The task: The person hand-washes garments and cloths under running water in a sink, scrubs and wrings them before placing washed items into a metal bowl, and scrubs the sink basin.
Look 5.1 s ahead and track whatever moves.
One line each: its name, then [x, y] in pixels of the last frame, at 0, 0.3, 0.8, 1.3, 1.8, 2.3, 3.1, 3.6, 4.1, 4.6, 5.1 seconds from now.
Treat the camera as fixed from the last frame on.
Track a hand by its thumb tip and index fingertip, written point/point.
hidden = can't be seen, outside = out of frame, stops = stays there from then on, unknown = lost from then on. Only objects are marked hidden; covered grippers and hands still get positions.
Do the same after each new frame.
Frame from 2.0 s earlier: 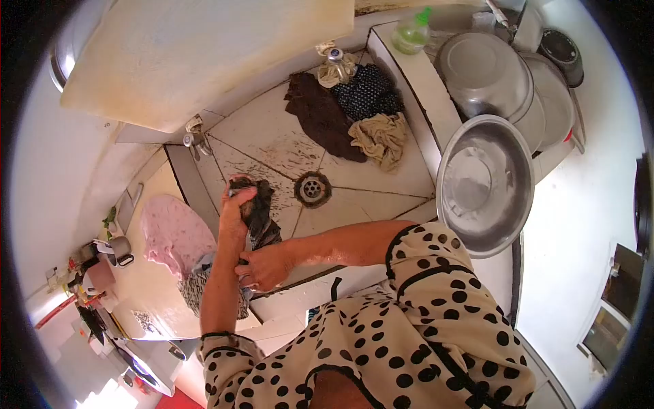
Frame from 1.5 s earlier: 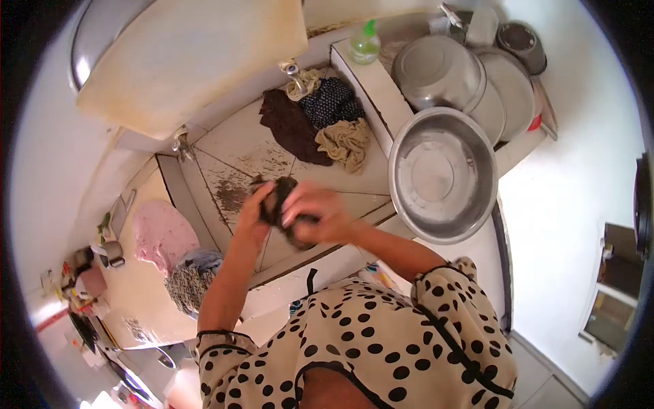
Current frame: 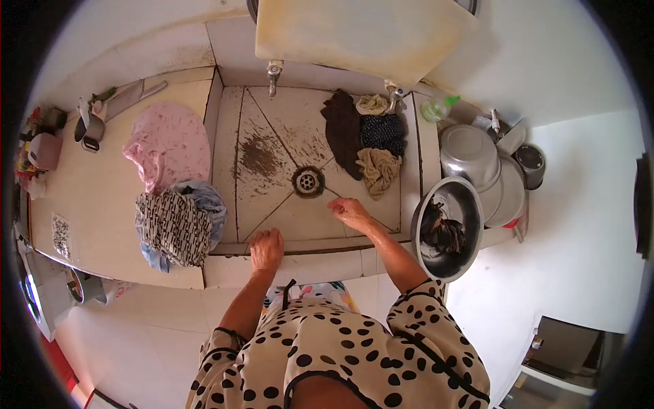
pale yellow cloth: [372, 104] [372, 104] [372, 104] [367, 103] [305, 118] [276, 133] [276, 133] [276, 133] [275, 145] stops
blue and grey cloth: hidden hidden hidden hidden hidden [366, 111] [342, 121] [282, 124] [279, 130] [267, 119] [268, 120]
left hand: [278, 235]/[275, 237] [279, 235]/[276, 234] [278, 233]/[276, 232] [277, 234]/[275, 234] [277, 234]/[276, 234] [277, 234]/[274, 234] [277, 237]/[273, 236] [277, 239]/[274, 237] [255, 126]/[247, 129] [261, 118]/[259, 118] [268, 118]/[263, 118]
right hand: [335, 211]/[331, 208] [350, 181]/[346, 176] [367, 118]/[374, 102] [368, 112]/[378, 106] [321, 113]/[318, 115] [366, 111]/[373, 98] [352, 116]/[353, 111] [302, 119]/[303, 110] [293, 117]/[297, 115] [270, 120]/[270, 117] [271, 122]/[272, 118]

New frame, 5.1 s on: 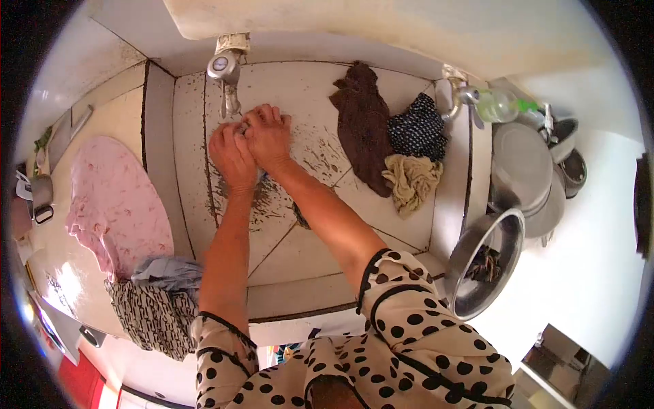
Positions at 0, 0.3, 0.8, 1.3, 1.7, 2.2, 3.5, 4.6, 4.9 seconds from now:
pale yellow cloth: [253, 175] [250, 176] [245, 176] [237, 173] [243, 195] [245, 190] [238, 182] hidden hidden
blue and grey cloth: [243, 130] [260, 188] [268, 188] [256, 182] [281, 168] [280, 158] [244, 166] hidden hidden
left hand: [241, 133]/[236, 128] [277, 195]/[244, 170] [272, 190]/[235, 167] [272, 189]/[231, 166] [270, 189]/[231, 165] [268, 188]/[230, 165] [270, 191]/[235, 167] [270, 191]/[230, 169] [271, 195]/[230, 170]
right hand: [250, 130]/[250, 124] [251, 159]/[251, 151] [240, 154]/[243, 148] [234, 146]/[236, 141] [237, 163]/[242, 159] [236, 154]/[238, 146] [240, 183]/[241, 176] [240, 177]/[241, 168] [240, 159]/[244, 145]

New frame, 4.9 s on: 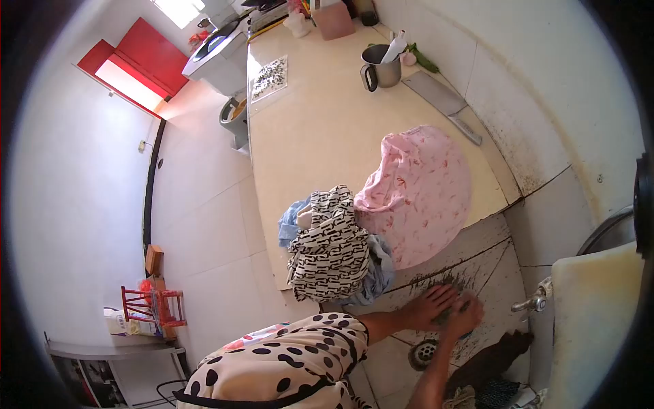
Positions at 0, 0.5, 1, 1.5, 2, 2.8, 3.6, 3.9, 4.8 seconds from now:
pale yellow cloth: hidden [460, 301] [458, 306] [456, 305] [459, 302] [464, 297] [457, 298] [461, 298] [485, 294]
right hand: [464, 298]/[472, 296] [493, 302]/[493, 300] [530, 309]/[522, 310] [534, 309]/[519, 317] [531, 310]/[519, 318] [480, 286]/[488, 281] [461, 297]/[466, 296] [454, 303]/[463, 302] [505, 298]/[503, 295]

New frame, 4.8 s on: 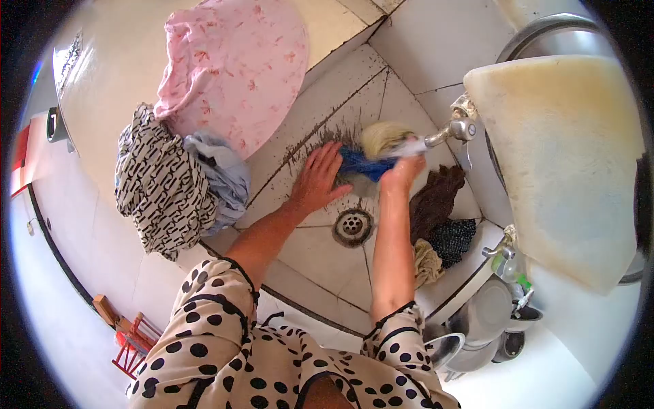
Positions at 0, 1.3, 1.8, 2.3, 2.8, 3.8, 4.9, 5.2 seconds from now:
pale yellow cloth: [383, 138] [477, 169] [360, 153] [351, 141] [349, 141] [340, 139] [340, 159] [346, 150]
blue and grey cloth: [363, 167] [398, 174] [343, 191] [342, 183] [349, 188] [345, 191] [352, 173] [351, 188]
left hand: [347, 187]/[339, 154] [345, 177]/[341, 147] [333, 170]/[339, 148] [349, 190]/[340, 147] stops
right hand: [411, 135]/[407, 133] [476, 187]/[461, 166] [363, 160]/[378, 148] [360, 135]/[368, 121] [362, 122]/[369, 112] [348, 140]/[354, 137] [337, 176]/[342, 166] [363, 124]/[368, 118]

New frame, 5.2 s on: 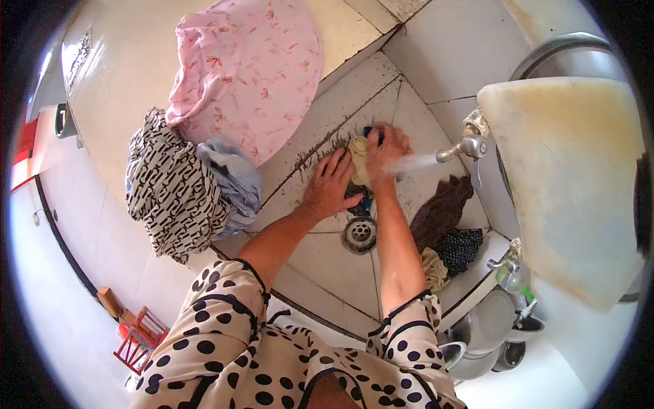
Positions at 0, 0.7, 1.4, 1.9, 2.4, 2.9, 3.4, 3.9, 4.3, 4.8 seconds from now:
pale yellow cloth: [358, 158] [340, 176] [348, 159] [361, 180] [371, 164] [364, 175] [357, 179] [356, 178] [380, 180] [348, 189]
blue and grey cloth: [362, 196] [363, 176] [349, 187] [386, 175] [365, 141] [348, 148] [334, 154] [335, 149] [391, 148] [373, 153]
left hand: [358, 196]/[350, 163] [355, 193]/[352, 162] [357, 193]/[350, 164] [361, 200]/[361, 177] [369, 144]/[366, 128] [384, 145]/[375, 143] [381, 148]/[372, 145] [385, 148]/[374, 145] [385, 191]/[391, 161] [362, 188]/[365, 145]
right hand: [375, 133]/[380, 127] [346, 185]/[353, 179] [361, 144]/[376, 138] [387, 173]/[389, 171] [392, 168]/[396, 158] [376, 158]/[381, 152] [374, 162]/[384, 153] [374, 161]/[383, 153] [400, 160]/[404, 150] [357, 163]/[365, 159]

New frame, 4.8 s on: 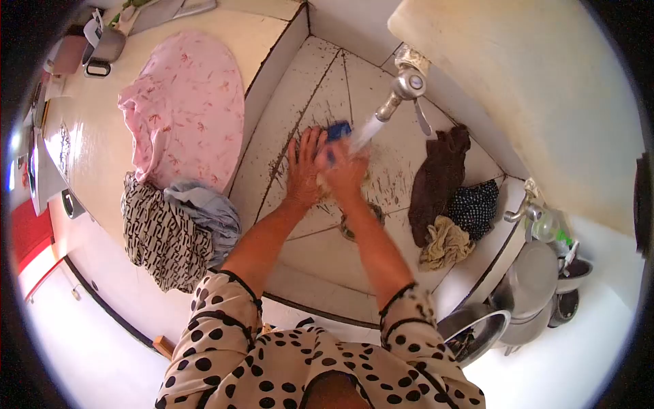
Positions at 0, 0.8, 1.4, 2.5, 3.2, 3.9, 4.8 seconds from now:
pale yellow cloth: [325, 182] hidden hidden [333, 164] [340, 154] [350, 169] [319, 214]
blue and grey cloth: [338, 137] [332, 139] [334, 151] [331, 134] [332, 128] [352, 147] [347, 145]
left hand: [341, 176]/[324, 132] [336, 174]/[322, 133] [334, 174]/[323, 136] [340, 178]/[327, 135] [340, 179]/[329, 136] [336, 183]/[341, 149] [346, 169]/[336, 131]
right hand: [326, 153]/[332, 146] [324, 163]/[327, 148] [322, 174]/[327, 166] [340, 140]/[340, 134] [350, 126]/[352, 121] [374, 168]/[381, 154] [367, 134]/[364, 127]

